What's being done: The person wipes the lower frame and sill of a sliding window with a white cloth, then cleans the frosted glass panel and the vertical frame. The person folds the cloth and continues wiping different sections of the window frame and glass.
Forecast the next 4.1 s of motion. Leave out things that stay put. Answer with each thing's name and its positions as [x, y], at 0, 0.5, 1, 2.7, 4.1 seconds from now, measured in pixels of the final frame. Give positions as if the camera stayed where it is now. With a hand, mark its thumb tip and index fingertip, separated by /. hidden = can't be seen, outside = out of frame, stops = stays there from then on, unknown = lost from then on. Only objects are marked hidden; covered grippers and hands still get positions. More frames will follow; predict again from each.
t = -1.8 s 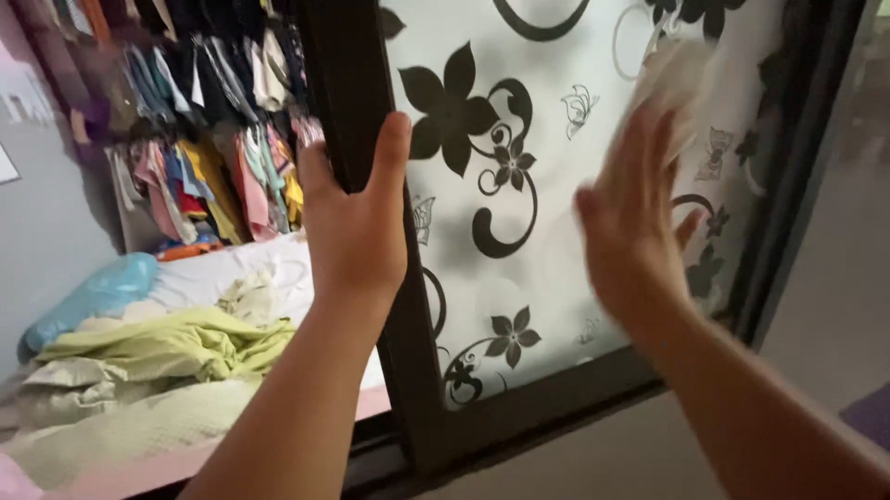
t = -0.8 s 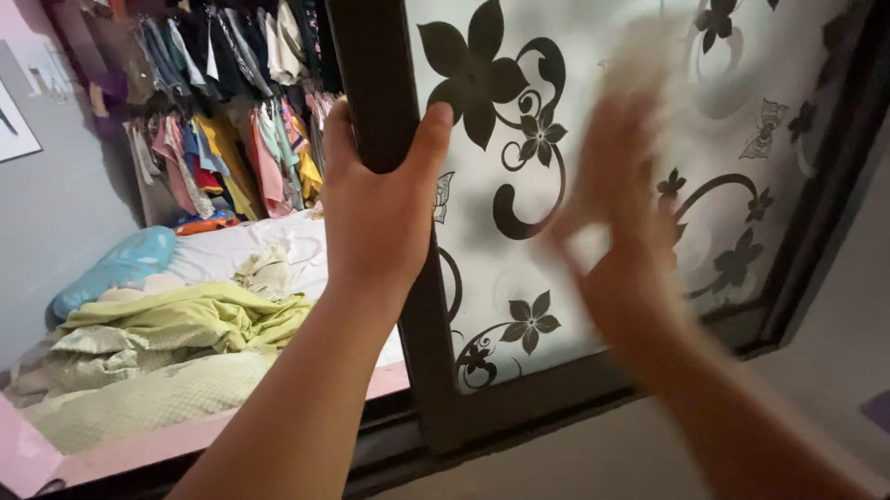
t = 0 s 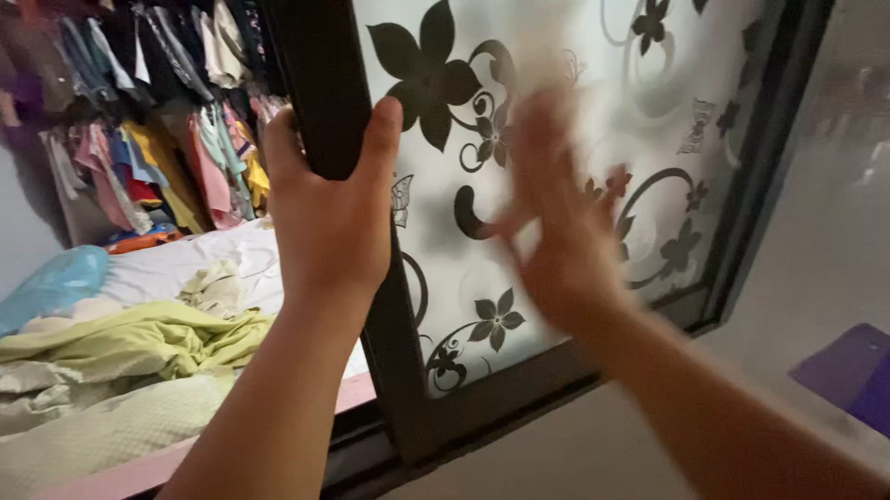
white cloth: [542, 62] [775, 67] [753, 83] [621, 238] [660, 300]
left hand: [387, 110]/[334, 118] [425, 111]/[373, 113] [446, 105]/[387, 108] [450, 114]/[389, 117] [432, 133]/[385, 142]
right hand: [515, 220]/[534, 114] [671, 149]/[754, 65] [671, 184]/[712, 123] [554, 357]/[598, 263] [616, 378]/[612, 329]

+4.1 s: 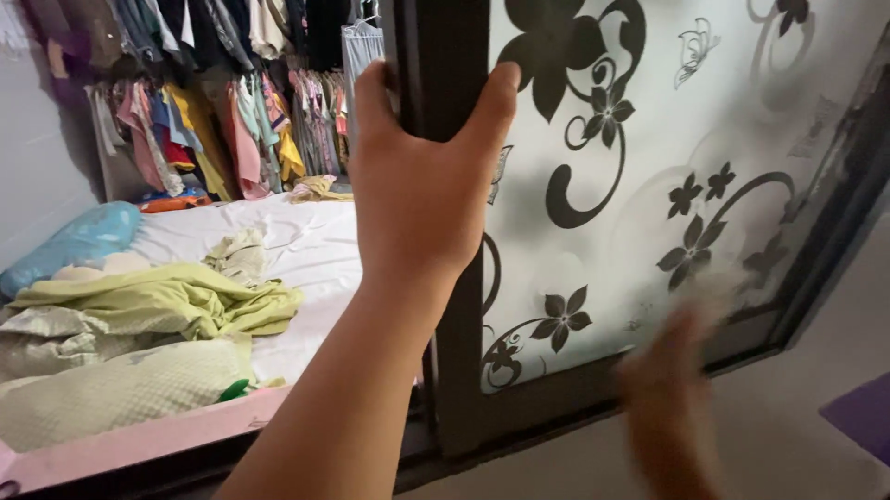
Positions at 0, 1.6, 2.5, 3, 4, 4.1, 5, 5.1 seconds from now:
white cloth: [709, 294] [703, 341] [499, 427] [511, 433] [736, 284] [770, 261] [831, 29] outside
floral frosted sliding window panel: [633, 201] [633, 201] [625, 215] [585, 205] [456, 227] [452, 224] [420, 222] [420, 222]
left hand: [505, 77]/[439, 92] [485, 285]/[404, 246] [462, 319]/[392, 254] [409, 345]/[389, 353] [542, 315]/[507, 243] [549, 316]/[504, 243] [571, 325]/[512, 254] [568, 322]/[516, 250]
right hand: [652, 374]/[653, 323] [616, 420]/[648, 390] [472, 481]/[521, 413] outside/[518, 440] [752, 325]/[750, 280] [786, 300]/[784, 252] [868, 122]/[852, 50] outside

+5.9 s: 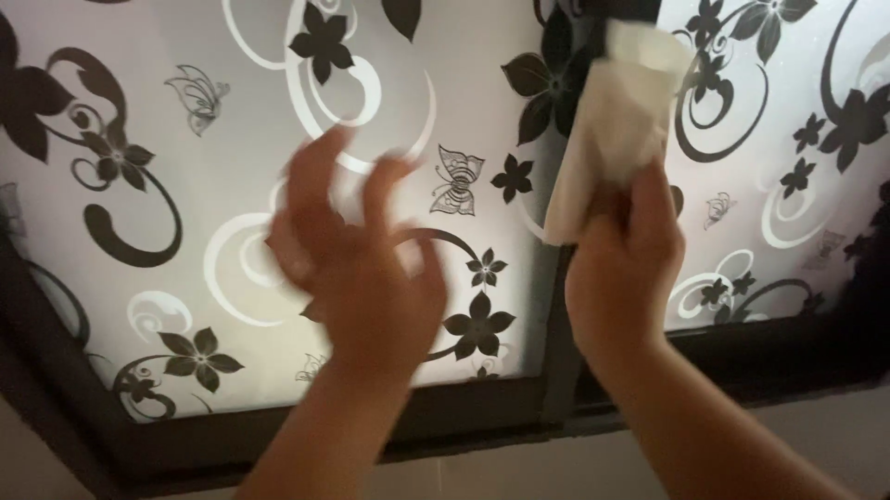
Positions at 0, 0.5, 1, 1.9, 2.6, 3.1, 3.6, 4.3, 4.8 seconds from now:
white cloth: [619, 118] [633, 110] [601, 198] [584, 300] [739, 338] [723, 346] [734, 338] [613, 352] [677, 89]
left hand: [401, 250]/[405, 173] [595, 247]/[582, 170] [586, 265]/[574, 202] [579, 273]/[574, 210] [601, 316]/[570, 265] [598, 335]/[569, 291] [598, 335]/[568, 293] [603, 338]/[598, 290] [597, 348]/[599, 294]
right hand: [613, 207]/[630, 143] [630, 123]/[634, 97] [591, 225]/[603, 249] [586, 324]/[596, 345] [773, 363]/[758, 360] [742, 372]/[728, 369] [756, 363]/[740, 365] [616, 355]/[641, 373] [660, 132]/[666, 157]

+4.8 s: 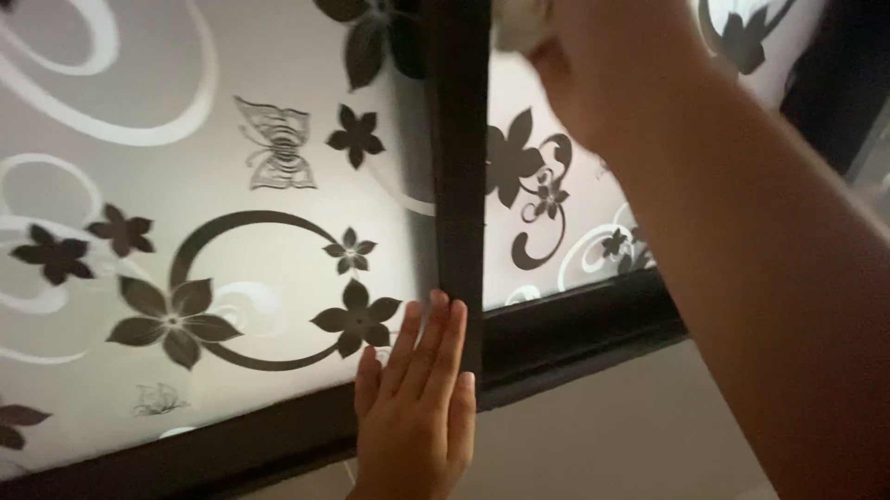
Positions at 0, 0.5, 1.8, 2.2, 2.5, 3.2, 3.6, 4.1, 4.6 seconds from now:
white cloth: [517, 25] [501, 288] [605, 176] [607, 247] [652, 148] [677, 234] [725, 190] [694, 252] [592, 289]
left hand: [466, 376]/[459, 309] [455, 382]/[463, 315] [492, 355]/[506, 329] [589, 357]/[634, 290] [599, 361]/[595, 281] [594, 352]/[591, 281] [596, 346]/[587, 294] [593, 376]/[592, 315] [559, 467]/[563, 424]
right hand: [509, 87]/[519, 121] [514, 290]/[508, 298] [631, 197]/[602, 192] [618, 263]/[606, 250] [677, 165]/[657, 168] [691, 250]/[684, 225] [725, 213]/[714, 189] [687, 288]/[675, 265] [584, 331]/[584, 308]

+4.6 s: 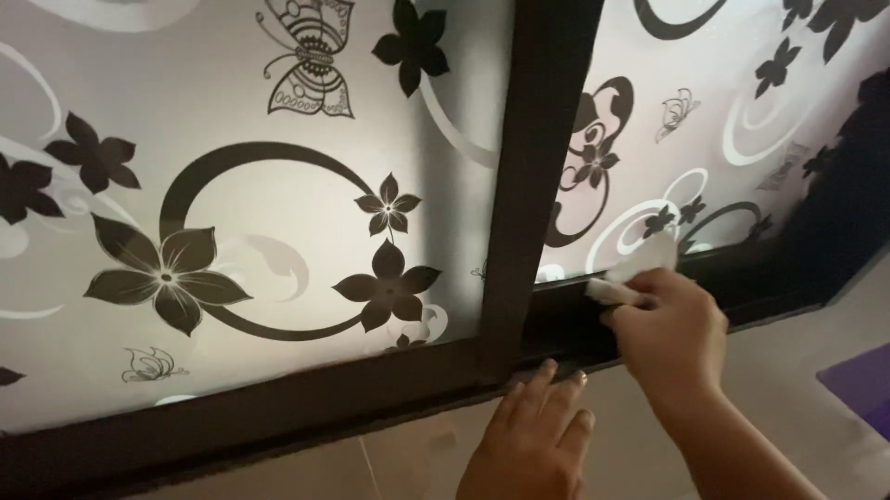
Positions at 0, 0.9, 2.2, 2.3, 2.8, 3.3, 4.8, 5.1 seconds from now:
white cloth: [637, 269] [872, 233] [618, 242] [624, 244] [761, 224] [587, 249] [662, 267] [625, 278]
floral frosted sliding window panel: [688, 139] [687, 124] [606, 136] stops
left hand: [576, 463]/[586, 416] [580, 420]/[582, 408] [603, 350]/[608, 268] [600, 347]/[594, 268] [604, 333]/[598, 286] [599, 338]/[594, 285] [646, 381]/[599, 301] [644, 387]/[597, 305]
right hand: [622, 316]/[622, 290] [769, 259]/[814, 227] [640, 280]/[609, 263] [656, 283]/[621, 260] [773, 250]/[747, 233] [616, 286]/[584, 272] [701, 296]/[649, 287] [655, 311]/[629, 320]

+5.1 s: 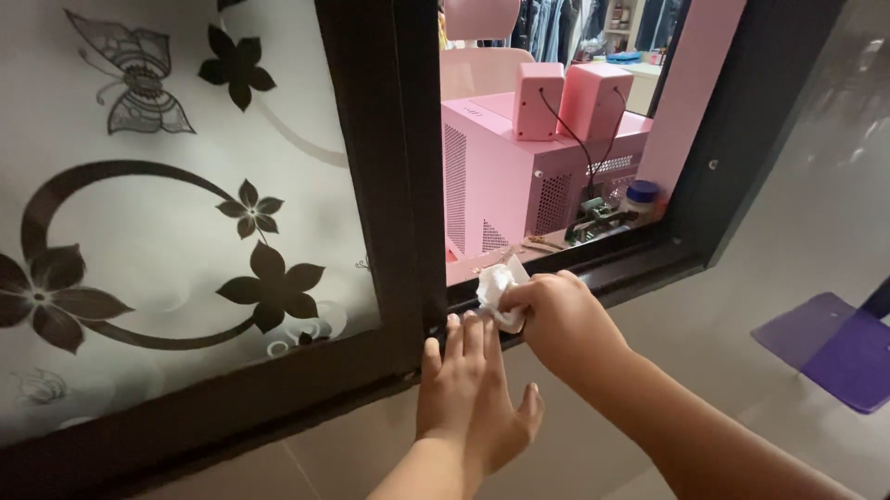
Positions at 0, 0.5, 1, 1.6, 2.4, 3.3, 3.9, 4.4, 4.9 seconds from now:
white cloth: [502, 290] [601, 261] [516, 286] [552, 272] [523, 293] [548, 278] [577, 267] [485, 303] [565, 280]
left hand: [535, 388]/[487, 318] [516, 407]/[489, 315] [515, 404]/[484, 315] [513, 416]/[489, 319] [492, 402]/[492, 319] [500, 394]/[492, 314] [506, 421]/[491, 319] [492, 429]/[476, 328] [499, 428]/[479, 330]
right hand: [530, 317]/[511, 328] [627, 286]/[594, 275] [554, 326]/[515, 301] [575, 312]/[549, 283] [559, 320]/[518, 304] [588, 313]/[543, 294] [614, 301]/[575, 286] [525, 335]/[485, 316] [602, 314]/[558, 296]

